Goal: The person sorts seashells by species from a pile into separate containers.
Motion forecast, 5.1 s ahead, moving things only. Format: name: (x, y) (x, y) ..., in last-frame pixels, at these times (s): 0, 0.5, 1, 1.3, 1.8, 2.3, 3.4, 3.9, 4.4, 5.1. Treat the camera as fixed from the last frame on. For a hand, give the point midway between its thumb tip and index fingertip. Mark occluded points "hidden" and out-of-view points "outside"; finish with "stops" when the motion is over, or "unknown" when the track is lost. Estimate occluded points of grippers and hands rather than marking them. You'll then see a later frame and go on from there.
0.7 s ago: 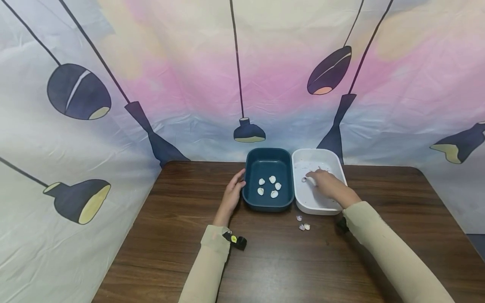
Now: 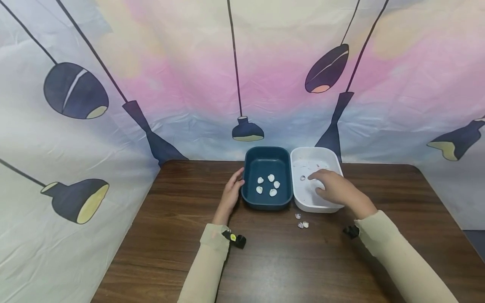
small gray seashell: (300, 225) (300, 225) (300, 225) (300, 225) hidden hidden hidden hidden hidden (323, 186)
right hand: (308, 185) (301, 196) (297, 212) (299, 222) (296, 234) (294, 230) (294, 231) (298, 219) (305, 200) (315, 191)

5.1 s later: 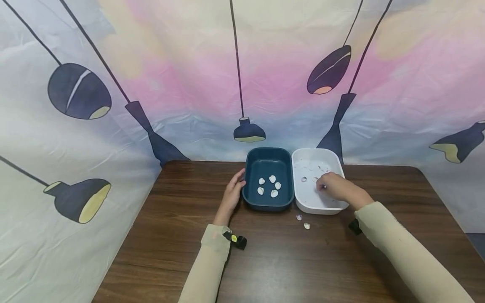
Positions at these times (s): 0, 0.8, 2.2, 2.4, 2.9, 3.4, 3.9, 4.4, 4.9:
small cream seashell: (307, 226) (307, 226) (307, 226) (307, 226) (307, 226) hidden hidden hidden (322, 196)
right hand: (317, 192) (315, 185) (297, 215) (296, 224) (298, 229) (298, 230) (302, 233) (306, 222) (311, 202)

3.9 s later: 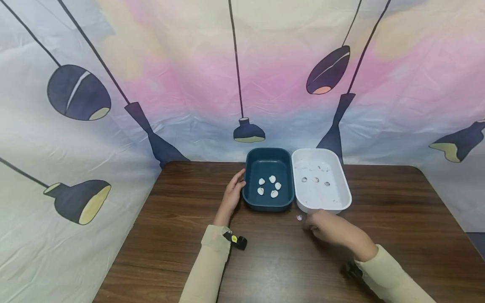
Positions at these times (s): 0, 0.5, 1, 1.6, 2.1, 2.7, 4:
right hand: (302, 233) (306, 222) (311, 202) (315, 193) (315, 192) (311, 190) (287, 229)

